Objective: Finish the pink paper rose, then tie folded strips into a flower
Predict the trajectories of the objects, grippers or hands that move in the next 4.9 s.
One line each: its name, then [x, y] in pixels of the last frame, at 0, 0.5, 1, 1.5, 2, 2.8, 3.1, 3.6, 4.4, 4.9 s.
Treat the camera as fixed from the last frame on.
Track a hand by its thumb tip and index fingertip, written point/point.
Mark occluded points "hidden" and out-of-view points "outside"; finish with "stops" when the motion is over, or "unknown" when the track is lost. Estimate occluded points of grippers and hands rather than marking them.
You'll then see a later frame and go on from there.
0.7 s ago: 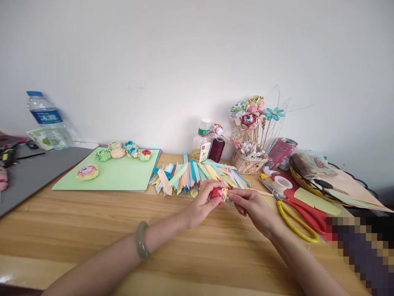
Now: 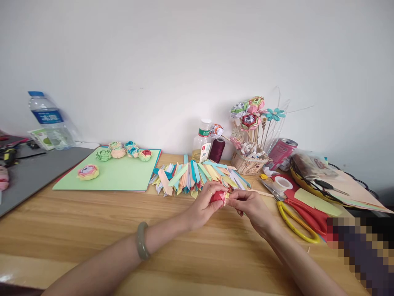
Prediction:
pink and yellow paper rose: [220, 197] [221, 197] [219, 196] [219, 195] [220, 197] [220, 197] [219, 197] [213, 204] [213, 212] [214, 197]
left hand: [224, 201]/[229, 192] [225, 202]/[231, 191] [219, 194]/[225, 186] [220, 195]/[227, 188] [221, 196]/[229, 188] [221, 196]/[226, 183] [219, 191]/[226, 184] [209, 181]/[223, 198] [216, 185]/[223, 212] [208, 181]/[219, 186]
right hand: [224, 201]/[226, 205] [223, 200]/[225, 203] [228, 195]/[220, 200] [225, 198]/[221, 198] [222, 200]/[223, 202] [223, 201]/[223, 203] [224, 195]/[225, 200] [223, 204]/[217, 200] [228, 190]/[229, 197] [223, 199]/[219, 202]

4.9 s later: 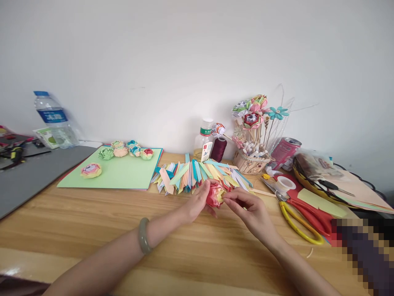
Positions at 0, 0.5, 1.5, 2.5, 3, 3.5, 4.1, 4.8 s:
left hand: [210, 180]/[220, 185] [215, 187]/[220, 188] [222, 197]/[219, 185] [221, 196]/[220, 182] [223, 197]/[222, 184] [222, 195]/[223, 185] stops
right hand: [224, 198]/[220, 201] [223, 201]/[220, 203] [224, 198]/[222, 202] [229, 195]/[224, 197] [226, 196]/[229, 204] [226, 198]/[226, 203] [224, 199]/[226, 204] [221, 199]/[223, 202]

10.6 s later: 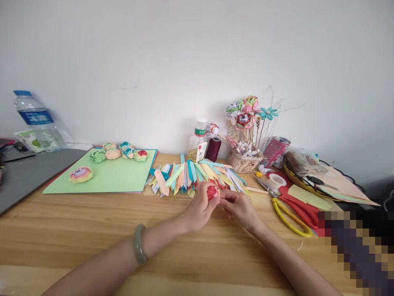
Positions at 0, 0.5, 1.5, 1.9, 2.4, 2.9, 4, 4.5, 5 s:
pink and yellow paper rose: [213, 193] [214, 194] [212, 191] [213, 193] [214, 193] [212, 199] [212, 207] [210, 197] [212, 197]
left hand: [217, 196]/[215, 188] [218, 196]/[216, 189] [215, 192]/[213, 185] [216, 194]/[214, 187] [217, 196]/[215, 187] [206, 180]/[218, 189] [209, 181]/[222, 202] [206, 179]/[216, 188] [207, 180]/[217, 186]
right hand: [214, 199]/[218, 207] [214, 202]/[218, 206] [218, 199]/[215, 203] [217, 201]/[218, 204] [216, 199]/[218, 204] [222, 195]/[219, 195] [218, 200]/[218, 204] [226, 191]/[224, 192] [221, 196]/[220, 197]

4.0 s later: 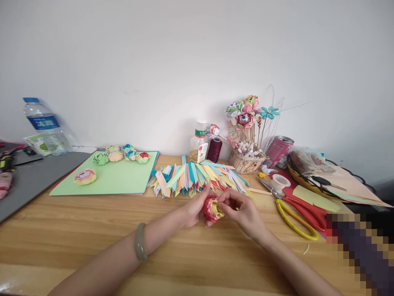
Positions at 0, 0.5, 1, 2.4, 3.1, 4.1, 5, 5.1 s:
pink and yellow paper rose: [213, 209] [211, 199] [213, 198] [211, 198] [212, 201] [211, 197] [212, 202] [212, 200]
left hand: [210, 182]/[223, 204] [206, 180]/[217, 190] [208, 181]/[218, 187] [207, 181]/[218, 189] [207, 180]/[220, 190] [206, 180]/[219, 193] [208, 182]/[220, 201] [209, 182]/[220, 201]
right hand: [218, 201]/[219, 206] [227, 193]/[225, 193] [222, 198]/[221, 198] [221, 201]/[219, 198] [220, 200]/[217, 200] [219, 200]/[216, 202] stops

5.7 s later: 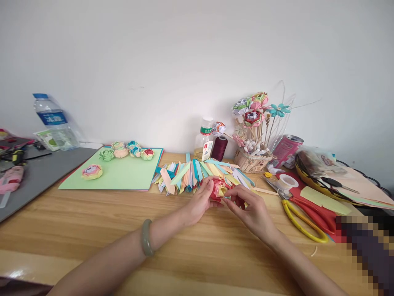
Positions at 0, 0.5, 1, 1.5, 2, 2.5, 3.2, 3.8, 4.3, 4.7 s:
left hand: [214, 180]/[221, 179] [216, 181]/[223, 183] [218, 184]/[224, 182] [220, 187]/[224, 182] [220, 186]/[221, 181] [221, 187]/[222, 181] [224, 190]/[224, 183] [221, 188]/[220, 176] [223, 191]/[223, 180] [225, 193]/[224, 180]
right hand: [225, 199]/[222, 197] [224, 197]/[222, 197] [229, 196]/[229, 199] [227, 194]/[224, 198] [228, 192]/[223, 198] [227, 194]/[224, 198] [229, 195]/[224, 195] [230, 190]/[222, 189] [227, 193]/[228, 201] [228, 196]/[228, 200]

